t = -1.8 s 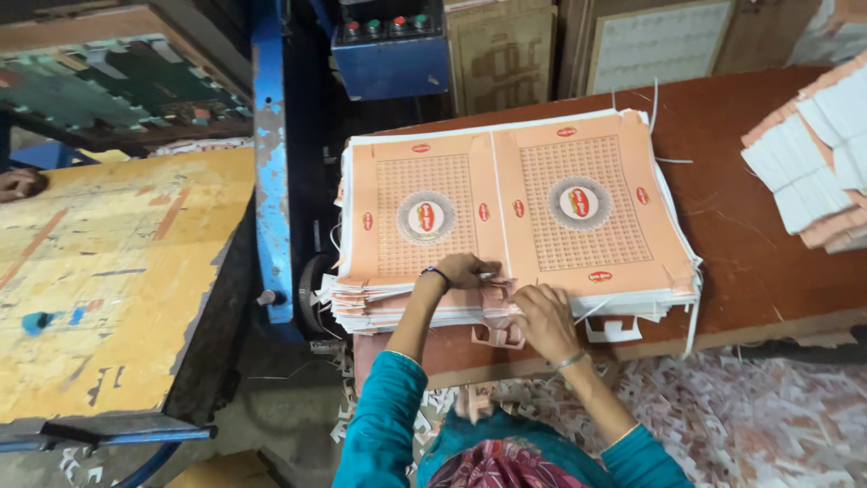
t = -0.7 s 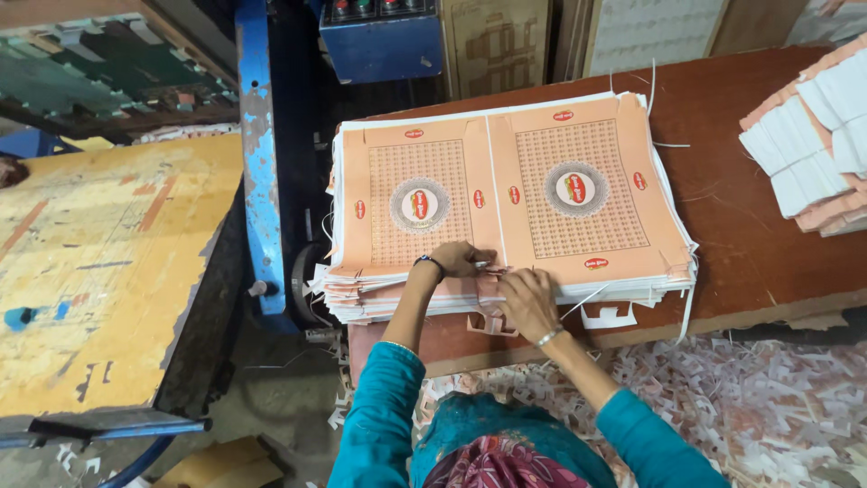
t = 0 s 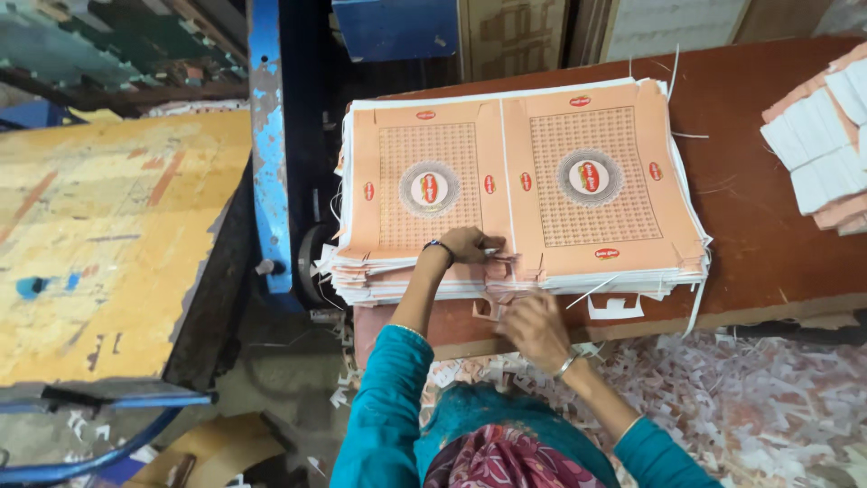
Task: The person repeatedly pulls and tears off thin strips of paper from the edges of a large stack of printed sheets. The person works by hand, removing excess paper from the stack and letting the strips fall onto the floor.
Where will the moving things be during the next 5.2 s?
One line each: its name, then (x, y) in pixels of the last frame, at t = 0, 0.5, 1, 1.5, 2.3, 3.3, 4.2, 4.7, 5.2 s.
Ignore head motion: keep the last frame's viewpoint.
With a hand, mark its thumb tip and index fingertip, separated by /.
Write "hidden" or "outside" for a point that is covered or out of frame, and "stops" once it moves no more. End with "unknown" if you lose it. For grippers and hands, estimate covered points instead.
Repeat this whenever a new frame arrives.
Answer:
right hand: (498, 329)/(503, 325) (504, 276)/(506, 273) (484, 397)/(487, 395) (514, 270)/(509, 268) (512, 286)/(506, 274) (506, 279)/(510, 276) (507, 282)/(505, 288) (496, 298)/(503, 304) (521, 288)/(519, 293)

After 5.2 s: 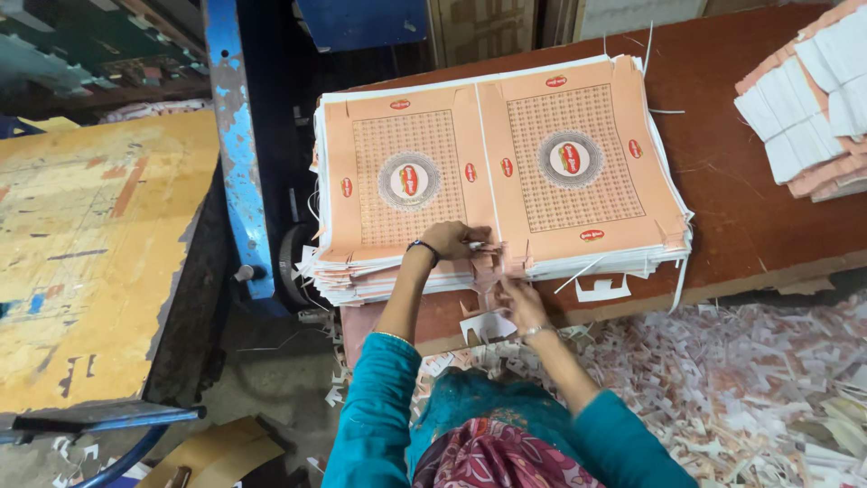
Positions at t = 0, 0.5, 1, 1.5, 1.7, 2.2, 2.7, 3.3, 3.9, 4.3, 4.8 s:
left hand: (478, 256)/(486, 237) (476, 258)/(484, 239) (475, 259)/(489, 241) (480, 264)/(486, 243) (475, 261)/(486, 245) (477, 255)/(488, 236) (477, 251)/(490, 236) (477, 255)/(491, 239) (487, 260)/(494, 245) stops
right hand: (509, 280)/(507, 285) (497, 264)/(498, 277) (505, 288)/(504, 293) (490, 265)/(487, 281) (494, 275)/(494, 294) (497, 283)/(500, 267) (506, 269)/(504, 269) (498, 292)/(497, 294) (516, 281)/(522, 282) (479, 358)/(485, 353) (505, 274)/(503, 278)

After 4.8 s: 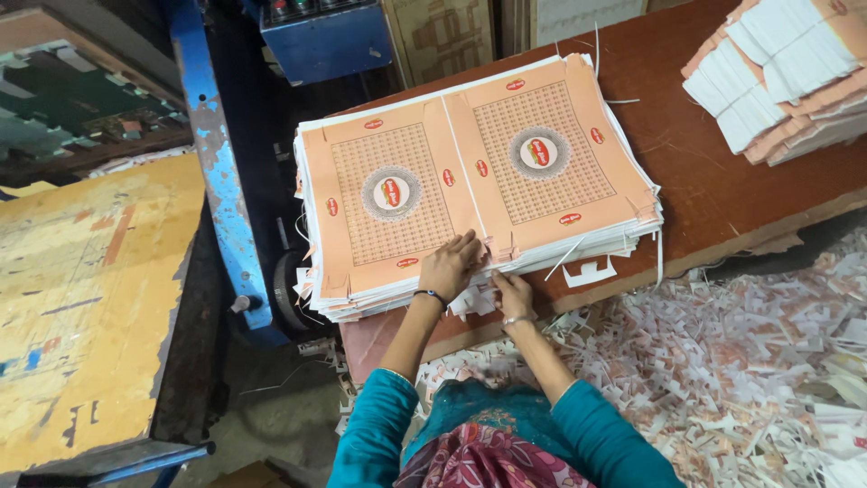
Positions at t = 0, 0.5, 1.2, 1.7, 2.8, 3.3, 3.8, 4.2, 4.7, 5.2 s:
peach paper strip: hidden hidden hidden hidden hidden hidden hidden hidden (481, 269) (502, 354)
left hand: (477, 263)/(477, 242) (475, 260)/(467, 248) (471, 254)/(471, 239) (469, 256)/(468, 239) (473, 259)/(474, 235) (472, 258)/(473, 241) (472, 258)/(471, 235) (476, 258)/(472, 236) (459, 269)/(468, 236) (472, 272)/(476, 247)
right hand: (492, 273)/(491, 277) (484, 270)/(482, 266) (475, 275)/(470, 272) (478, 270)/(478, 267) (481, 285)/(482, 294) (496, 277)/(494, 276) (487, 264)/(483, 273) (485, 259)/(482, 278) (482, 274)/(490, 298) (504, 294)/(502, 297)

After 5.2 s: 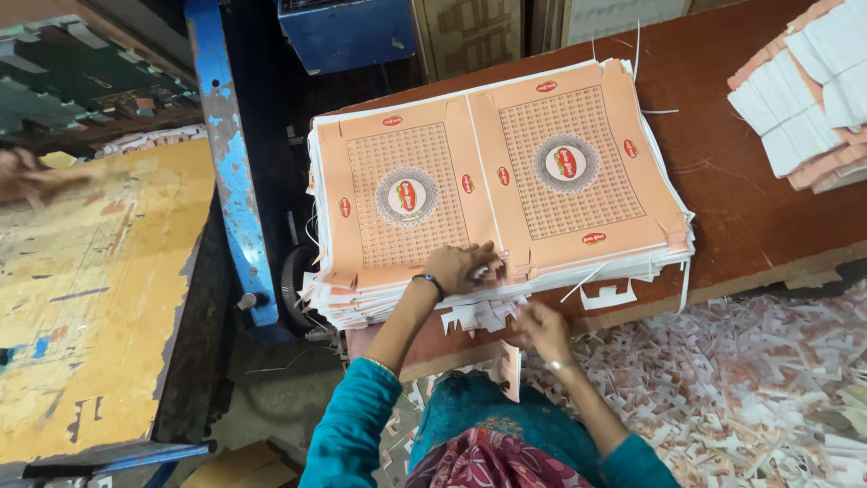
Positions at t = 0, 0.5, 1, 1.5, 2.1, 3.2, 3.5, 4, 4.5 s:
peach paper scrap: hidden (497, 282) (491, 320) hidden hidden hidden hidden hidden hidden
peach paper scrap: hidden hidden hidden (499, 291) (479, 328) hidden hidden hidden hidden
peach paper strip: hidden hidden hidden hidden hidden hidden hidden (489, 282) (527, 408)
left hand: (487, 286)/(493, 259) (486, 286)/(489, 251) (487, 287)/(489, 258) (480, 279)/(489, 258) (485, 284)/(489, 258) (455, 294)/(462, 260) (467, 287)/(473, 253) (460, 289)/(462, 251) (466, 287)/(471, 248)
right hand: (518, 309)/(515, 311) (501, 283)/(499, 284) (481, 332)/(481, 338) (510, 290)/(507, 286) (475, 332)/(484, 341) (499, 273)/(504, 295) (503, 276)/(500, 290) (485, 283)/(483, 288) (521, 390)/(524, 384)

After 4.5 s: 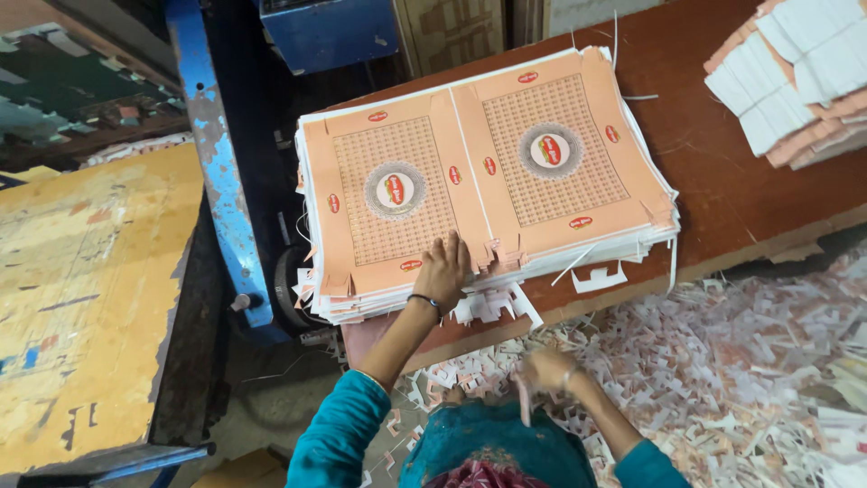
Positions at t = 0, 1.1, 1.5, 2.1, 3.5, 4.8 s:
notched peach paper offcut: hidden (484, 274) (487, 272) (509, 340) hidden hidden
left hand: (458, 276)/(460, 237) (494, 285)/(495, 286) (479, 280)/(487, 280) (487, 302)/(476, 270) (468, 265)/(465, 251) (463, 263)/(468, 247)
right hand: (518, 376)/(520, 370) (500, 269)/(499, 273) (489, 265)/(487, 274) (510, 342)/(518, 332) (474, 308)/(477, 302) (504, 330)/(503, 325)

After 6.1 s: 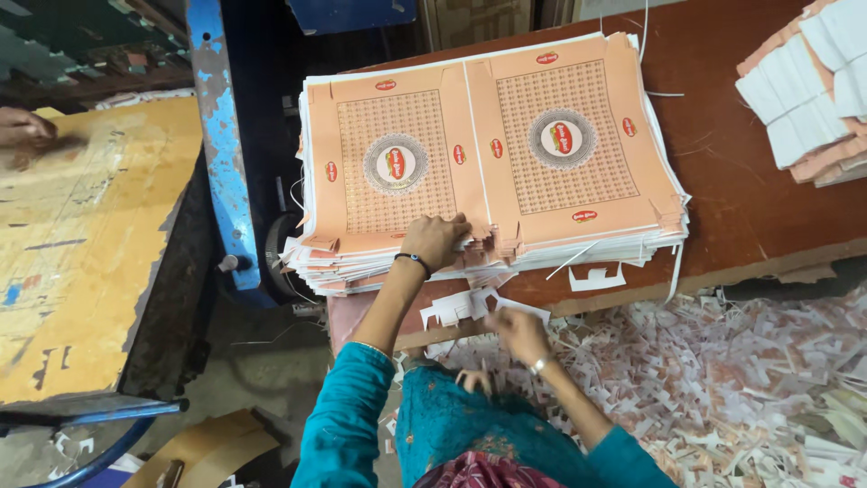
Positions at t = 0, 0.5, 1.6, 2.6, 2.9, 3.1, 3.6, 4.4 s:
left hand: (457, 244)/(461, 233) (454, 246)/(463, 231) (464, 257)/(465, 229) (426, 252)/(432, 217) (448, 273)/(449, 265) (450, 259)/(452, 259) (453, 255)/(453, 264) (453, 255)/(450, 251)
right hand: (482, 321)/(488, 319) (489, 256)/(491, 272) (483, 261)/(474, 264) (454, 240)/(440, 220) (455, 245)/(445, 225) (455, 241)/(442, 224) (466, 259)/(463, 259) (460, 292)/(459, 295)

